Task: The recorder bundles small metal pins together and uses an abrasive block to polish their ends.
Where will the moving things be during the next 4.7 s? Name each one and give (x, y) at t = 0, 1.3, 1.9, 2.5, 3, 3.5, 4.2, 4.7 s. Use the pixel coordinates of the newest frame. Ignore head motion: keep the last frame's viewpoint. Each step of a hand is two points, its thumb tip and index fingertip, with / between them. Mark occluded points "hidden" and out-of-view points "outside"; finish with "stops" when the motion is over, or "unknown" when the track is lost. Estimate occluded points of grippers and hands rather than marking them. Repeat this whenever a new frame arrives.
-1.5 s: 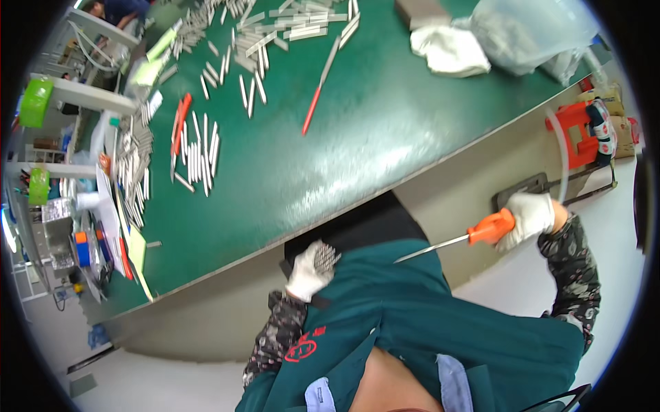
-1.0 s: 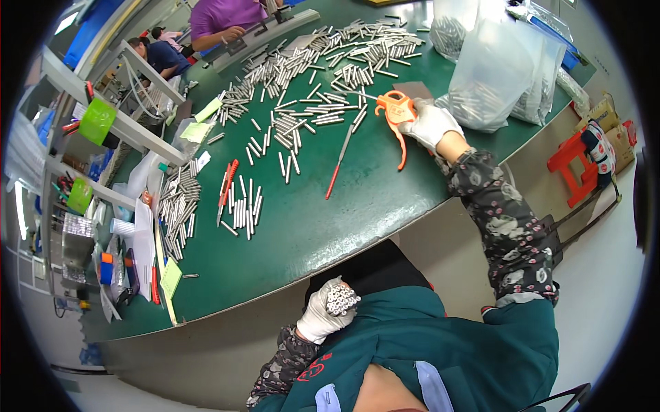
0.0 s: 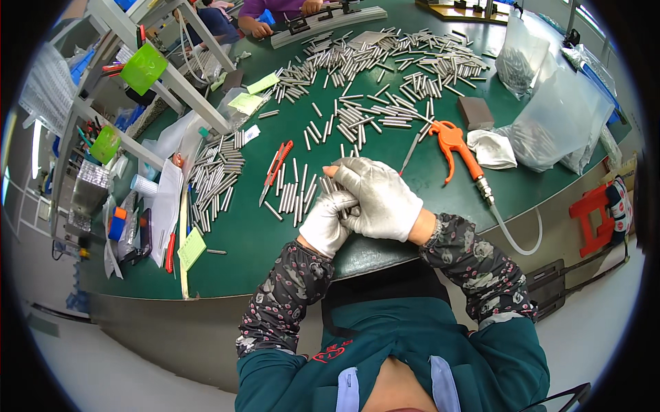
bundle of metal pins: (335, 188) (333, 195) (334, 194) (337, 193) (340, 195) (353, 196) (373, 173) (352, 175)
left hand: (356, 195)/(355, 185) (347, 205)/(355, 183) (349, 205)/(352, 190) (356, 201)/(336, 173) (353, 202)/(335, 175) (371, 197)/(355, 168) (378, 208)/(356, 152) (384, 181)/(337, 140)
right hand: (348, 216)/(329, 169) (351, 227)/(326, 178) (347, 223)/(333, 170) (354, 204)/(340, 174) (356, 207)/(343, 178) (342, 211)/(353, 173) (384, 144)/(377, 150) (369, 161)/(354, 160)

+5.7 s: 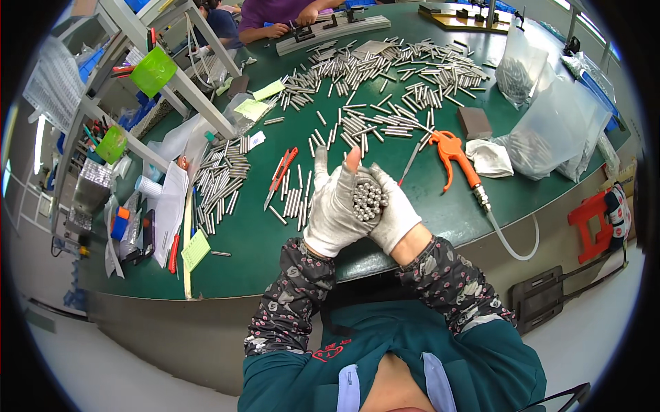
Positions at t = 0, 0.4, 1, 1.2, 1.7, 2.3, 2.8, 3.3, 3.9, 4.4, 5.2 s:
bundle of metal pins: (367, 200) (365, 202) (348, 196) (352, 198) (321, 182) (324, 180) (328, 183) (342, 178) (336, 181) (325, 186) (316, 186)
left hand: (378, 204)/(353, 149) (373, 203)/(361, 163) (364, 203)/(343, 172) (365, 202)/(344, 171) (343, 187)/(333, 176) (344, 188)/(339, 183) (342, 190)/(339, 183) (351, 181)/(354, 180) (349, 179)/(345, 175) (339, 191)/(342, 187) (328, 189)/(323, 175)
right hand: (372, 168)/(354, 170) (361, 176)/(351, 175) (356, 175)/(341, 178) (355, 171)/(337, 176) (363, 205)/(356, 199) (383, 173)/(378, 163) (352, 183)/(351, 175) (361, 182)/(357, 173) (361, 180)/(357, 176) (351, 202)/(337, 168) (355, 218)/(349, 185)

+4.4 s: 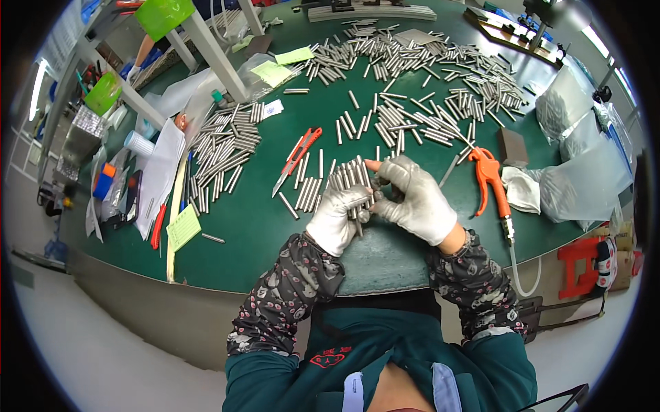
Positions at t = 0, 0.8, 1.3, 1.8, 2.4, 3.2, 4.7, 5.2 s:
bundle of metal pins: (351, 182) (337, 178) (352, 180) (351, 182) (357, 188) (362, 200) (363, 192) (364, 193)
left hand: (366, 190)/(369, 186) (352, 185)/(348, 166) (362, 186)/(365, 182) (362, 187)/(366, 177) (373, 197)/(376, 184) (381, 212)/(386, 178) (382, 201)/(372, 172) (354, 173)/(370, 173)
right hand: (379, 207)/(371, 165) (376, 223)/(374, 184) (383, 189)/(379, 176) (377, 210)/(376, 191) (370, 222)/(365, 163) (369, 213)/(359, 170) (381, 205)/(368, 174) (383, 207)/(368, 179)

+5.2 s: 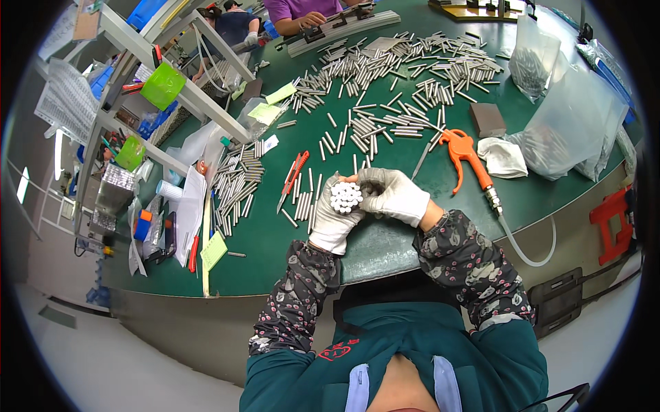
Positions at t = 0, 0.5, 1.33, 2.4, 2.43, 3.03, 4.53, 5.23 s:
bundle of metal pins: (345, 197) (347, 195) (339, 196) (346, 194) (346, 194) (333, 215) (355, 199) (355, 199)
single metal pin: hidden hidden hidden hidden hidden (279, 212) (247, 207) (247, 207)
left hand: (335, 182)/(350, 179) (368, 206)/(349, 177) (364, 213)/(351, 185) (365, 214)/(350, 178) (366, 214)/(350, 177) (372, 206)/(358, 178) (373, 216)/(362, 184) (374, 218)/(364, 177)
right hand: (360, 204)/(345, 183) (361, 205)/(349, 184) (361, 192)/(351, 185) (363, 189)/(360, 181) (364, 189)/(361, 181) (290, 203)/(285, 196) (370, 190)/(364, 186) (353, 189)/(349, 182)

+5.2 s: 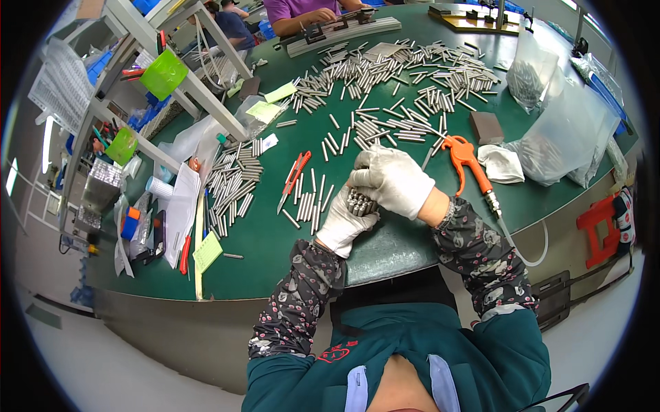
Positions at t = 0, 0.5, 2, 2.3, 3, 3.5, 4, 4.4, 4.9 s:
bundle of metal pins: (360, 201) (366, 197) (366, 204) (366, 202) (366, 204) (368, 206) (373, 200) (374, 197) (375, 193)
single metal pin: hidden (352, 172) (248, 208) stops
single metal pin: hidden hidden hidden hidden hidden hidden (349, 184) (268, 216) (252, 209)
left hand: (379, 220)/(369, 179) (383, 221)/(375, 183) (380, 220)/(371, 186) (381, 221)/(371, 186) (382, 222)/(372, 180) (386, 220)/(377, 185) (385, 217)/(376, 178) (385, 220)/(384, 192) (384, 217)/(378, 178)
right hand: (362, 191)/(358, 183) (356, 159)/(353, 155) (379, 190)/(376, 187) (378, 189)/(375, 187) (367, 186)/(366, 182) (375, 188)/(367, 182) (362, 179)/(362, 174) (280, 210)/(281, 207) (347, 156)/(344, 152)

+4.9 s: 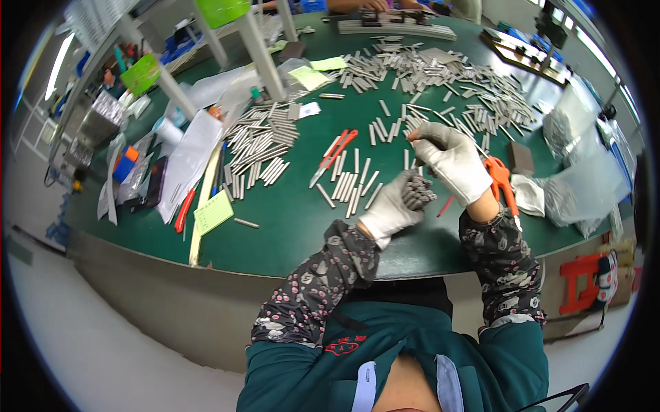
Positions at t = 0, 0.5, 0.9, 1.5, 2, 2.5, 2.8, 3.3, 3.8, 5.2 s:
bundle of metal pins: (417, 192) (408, 200) (409, 202) (406, 200) (406, 200) (405, 197) (406, 201) (402, 198) (401, 198) hidden
right hand: (412, 148)/(406, 143) (424, 191)/(420, 186) (427, 187)/(421, 183) (419, 185)/(416, 182) (417, 187)/(418, 187) (416, 184)/(417, 182) (422, 197)/(420, 191) (414, 194)/(413, 189) (415, 189)/(413, 186) (296, 179)/(294, 166)

